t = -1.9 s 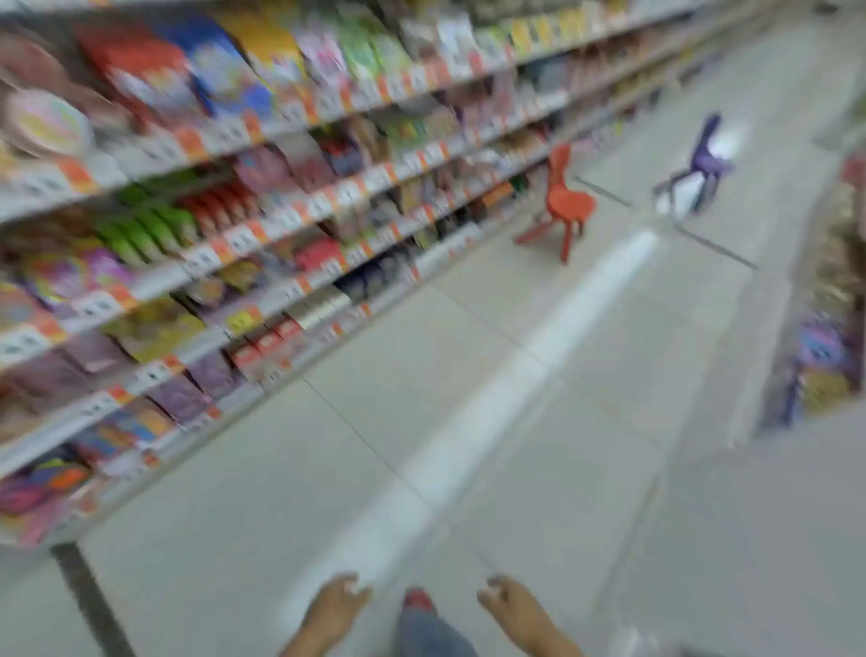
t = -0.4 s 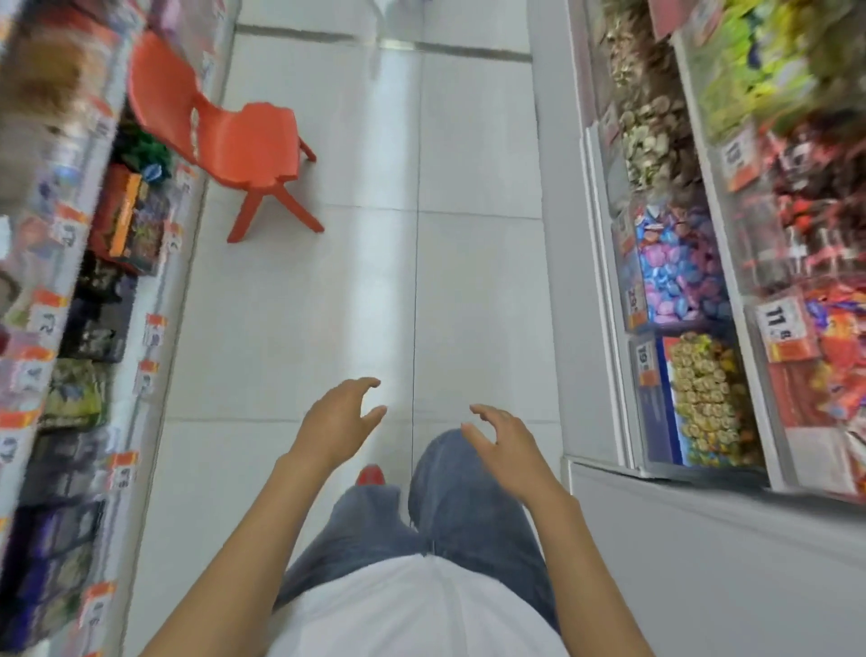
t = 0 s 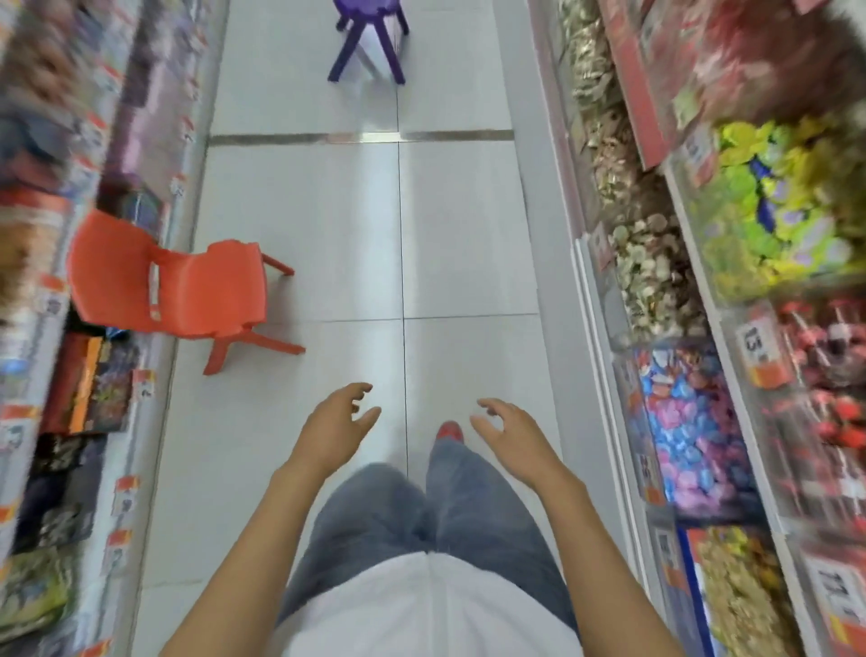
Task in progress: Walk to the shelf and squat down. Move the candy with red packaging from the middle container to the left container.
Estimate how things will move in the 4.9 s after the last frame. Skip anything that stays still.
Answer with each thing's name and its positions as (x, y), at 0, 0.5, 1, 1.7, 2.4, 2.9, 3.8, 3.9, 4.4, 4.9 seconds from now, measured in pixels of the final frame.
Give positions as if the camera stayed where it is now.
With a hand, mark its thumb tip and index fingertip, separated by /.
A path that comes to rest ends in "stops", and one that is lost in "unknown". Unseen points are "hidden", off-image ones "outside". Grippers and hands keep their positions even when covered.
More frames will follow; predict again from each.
left hand: (376, 411)/(369, 388) (387, 114)/(380, 113) outside outside outside outside outside outside outside outside
right hand: (471, 417)/(475, 403) (466, 121)/(471, 136) outside outside outside outside outside outside outside outside

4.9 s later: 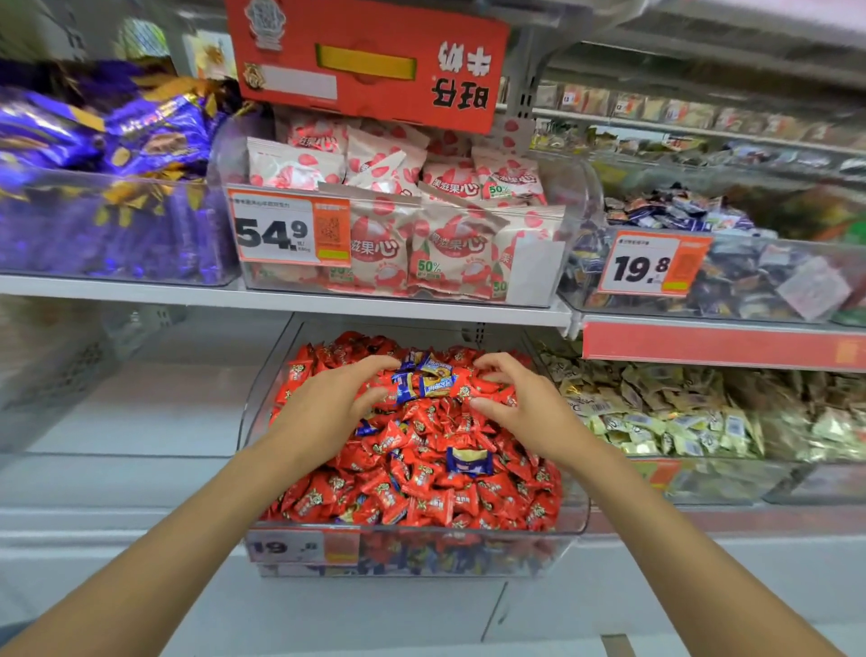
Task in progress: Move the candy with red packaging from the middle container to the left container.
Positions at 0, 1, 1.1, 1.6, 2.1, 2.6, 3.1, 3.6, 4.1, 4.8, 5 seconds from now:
handful of red-wrapped candies: (379, 383) (75, 380) (55, 377) (144, 438) stops
handful of red-wrapped candies: (487, 386) (239, 363) (205, 356) (209, 412) stops
handful of red-wrapped candies: hidden hidden hidden hidden hidden hidden (410, 399) (383, 405) (406, 397) (401, 459) (396, 454)
handful of red-wrapped candies: hidden hidden hidden hidden hidden hidden (506, 379) (482, 413) (503, 394) (491, 445) (496, 431)
left hand: (388, 386)/(398, 364) (83, 384)/(88, 373) (59, 381)/(63, 369) (146, 403)/(155, 377) (419, 462)/(412, 395) (409, 416)/(410, 390) (435, 414)/(428, 394) (416, 421)/(416, 394) (423, 407)/(429, 383) (434, 504)/(439, 453) (436, 481)/(432, 446)
right hand: (470, 398)/(471, 368) (182, 380)/(179, 360) (154, 368)/(152, 353) (243, 359)/(238, 347) (494, 413)/(484, 393) (438, 424)/(451, 382) (496, 375)/(479, 363) (457, 426)/(473, 415) (483, 402)/(475, 392) (465, 466)/(467, 423) (469, 446)/(473, 425)

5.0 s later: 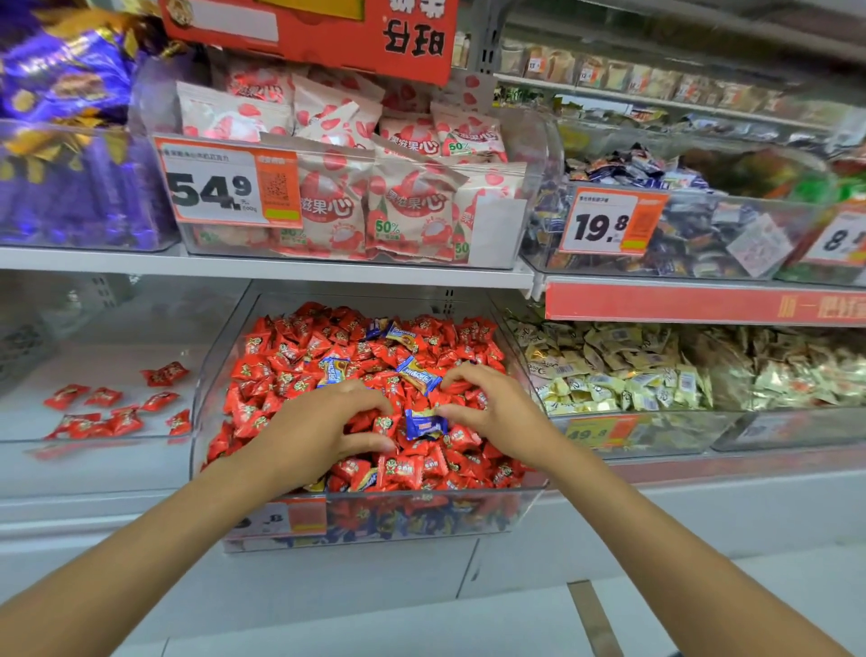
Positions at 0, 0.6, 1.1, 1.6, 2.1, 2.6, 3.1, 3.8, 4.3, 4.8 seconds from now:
handful of red-wrapped candies: (360, 421) (313, 377) (26, 361) hidden hidden hidden hidden hidden hidden hidden
handful of red-wrapped candies: (463, 397) (458, 355) (153, 333) (174, 371) stops
handful of red-wrapped candies: hidden hidden hidden hidden hidden hidden (354, 380) (328, 357) (336, 395) (346, 390)
handful of red-wrapped candies: hidden hidden hidden hidden hidden hidden (492, 367) (481, 370) (415, 410) (439, 376)
left hand: (401, 445)/(398, 413) (340, 394)/(337, 370) (52, 375)/(34, 360) (100, 384)/(101, 358) (358, 412)/(358, 356) (398, 453)/(400, 401) (381, 396)/(370, 387) (338, 363)/(360, 350) (365, 431)/(350, 397) (367, 401)/(379, 395)
right hand: (435, 411)/(438, 390) (427, 356)/(423, 341) (106, 357)/(97, 332) (207, 356)/(205, 342) (453, 385)/(437, 367) (410, 424)/(405, 377) (460, 367)/(477, 371) (456, 380)/(438, 349) (397, 425)/(385, 381) (420, 386)/(408, 369)

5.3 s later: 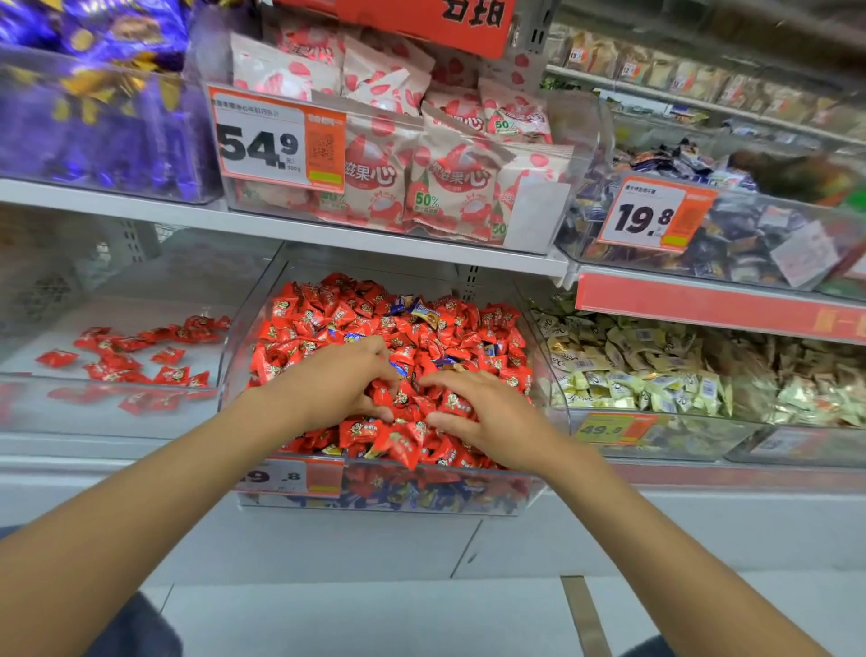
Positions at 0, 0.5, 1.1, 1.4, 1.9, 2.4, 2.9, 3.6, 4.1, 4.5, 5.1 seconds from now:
handful of red-wrapped candies: (379, 393) (373, 364) (176, 303) (65, 312) hidden hidden hidden hidden hidden hidden hidden
handful of red-wrapped candies: (451, 401) (464, 373) (299, 302) (171, 295) hidden hidden hidden hidden hidden hidden hidden
handful of red-wrapped candies: hidden hidden hidden hidden hidden (353, 378) (348, 377) (342, 346) (389, 407) (379, 405) (350, 361)
handful of red-wrapped candies: hidden hidden hidden hidden hidden hidden (449, 374) (446, 390) (501, 367) (486, 363) (438, 387)
left hand: (395, 418)/(395, 394) (398, 384)/(392, 370) (194, 332)/(187, 312) (85, 333)/(76, 319) (269, 355)/(276, 331) (378, 404)/(378, 377) (381, 402)/(368, 377) (357, 349)/(375, 323) (416, 450)/(414, 420) (408, 445)/(405, 426) (381, 385)/(369, 376)
right hand: (424, 417)/(415, 381) (438, 384)/(436, 371) (268, 325)/(265, 304) (146, 326)/(159, 292) (383, 349)/(374, 335) (420, 436)/(415, 377) (435, 379)/(438, 370) (428, 401)/(428, 371) (476, 369)/(476, 357) (460, 373)/(462, 361) (420, 402)/(414, 384)

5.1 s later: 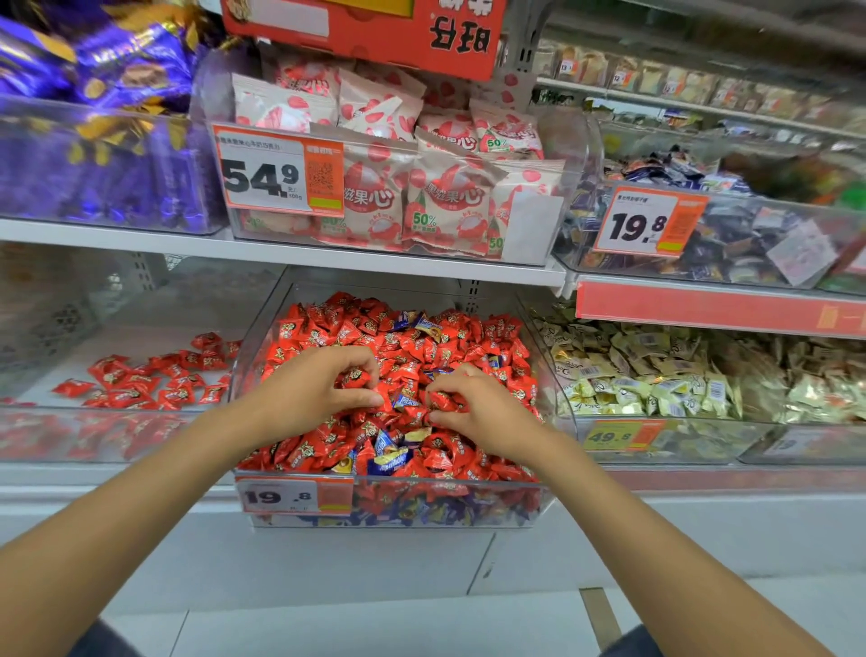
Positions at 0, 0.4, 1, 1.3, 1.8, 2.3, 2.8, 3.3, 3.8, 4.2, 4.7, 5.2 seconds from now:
handful of red-wrapped candies: (356, 379) (354, 360) (64, 329) hidden hidden hidden hidden hidden hidden hidden hidden hidden
handful of red-wrapped candies: (444, 401) (466, 365) (172, 335) hidden hidden hidden hidden hidden hidden hidden hidden hidden
handful of red-wrapped candies: hidden hidden hidden hidden hidden (365, 344) (360, 377) (373, 380) (388, 382) (408, 376) (405, 352) (402, 346)
handful of red-wrapped candies: hidden hidden hidden hidden hidden (419, 354) (438, 351) (496, 364) (484, 428) (519, 379) (470, 348) (474, 346)
left hand: (387, 402)/(375, 393) (369, 368)/(380, 345) (76, 338)/(76, 324) (129, 346)/(135, 330) (401, 363)/(397, 311) (382, 353)/(381, 349) (383, 398)/(396, 358) (412, 392)/(418, 388) (414, 401)/(402, 382) (420, 382)/(435, 380) (412, 363)/(416, 323) (421, 353)/(425, 319)
right hand: (426, 416)/(420, 398) (442, 374)/(437, 370) (152, 356)/(158, 337) (193, 333)/(194, 321) (467, 374)/(451, 365) (412, 363)/(408, 337) (421, 359)/(415, 343) (488, 366)/(474, 362) (453, 461)/(465, 419) (493, 389)/(503, 383) (443, 360)/(461, 328) (454, 351)/(461, 344)

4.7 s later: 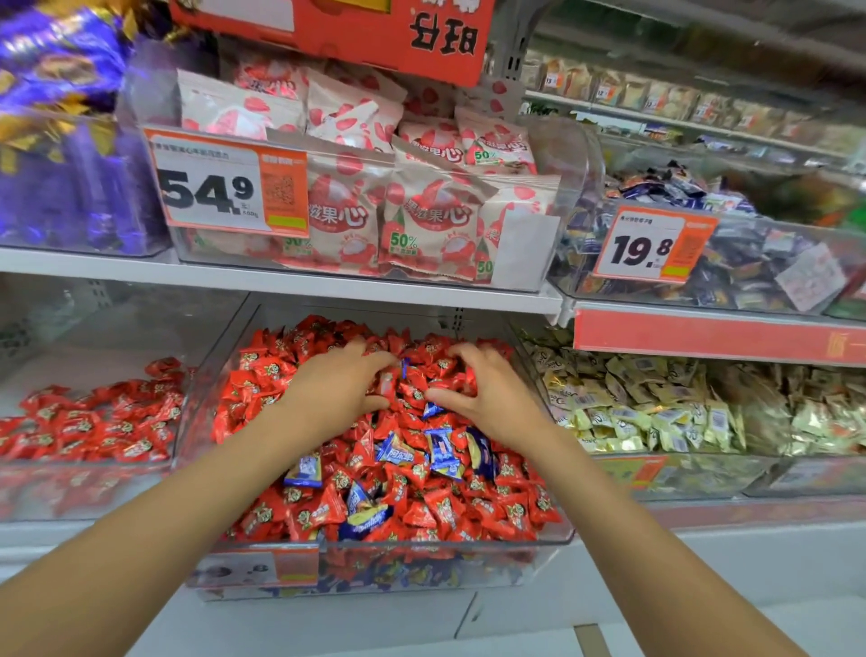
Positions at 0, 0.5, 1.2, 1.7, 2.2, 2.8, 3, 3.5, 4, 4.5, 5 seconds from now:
handful of red-wrapped candies: (384, 383) (379, 381) (183, 404) outside hidden hidden hidden hidden hidden hidden hidden
handful of red-wrapped candies: (456, 379) (461, 378) (381, 378) (104, 351) hidden hidden hidden hidden hidden hidden hidden
handful of red-wrapped candies: hidden hidden hidden hidden hidden hidden (323, 379) (308, 368) (324, 383) (330, 409) (345, 377)
handful of red-wrapped candies: hidden hidden hidden hidden hidden hidden hidden (416, 374) (431, 388) (418, 403) (463, 375)
left hand: (392, 396)/(397, 351) (401, 389)/(406, 349) (218, 425)/(217, 406) outside (110, 390)/(123, 353) (348, 394)/(340, 360) (352, 401)/(337, 374) (340, 378)/(324, 365) (357, 398)/(340, 383) (357, 437)/(348, 418) (378, 390)/(365, 379)
right hand: (426, 394)/(446, 355) (439, 384)/(446, 377) (359, 398)/(355, 389) (83, 365)/(86, 351) (251, 371)/(243, 357) (446, 394)/(429, 390) (400, 389)/(393, 371) (393, 384)/(397, 371) (397, 396)/(408, 393) (389, 425)/(396, 415) (438, 380)/(439, 379)

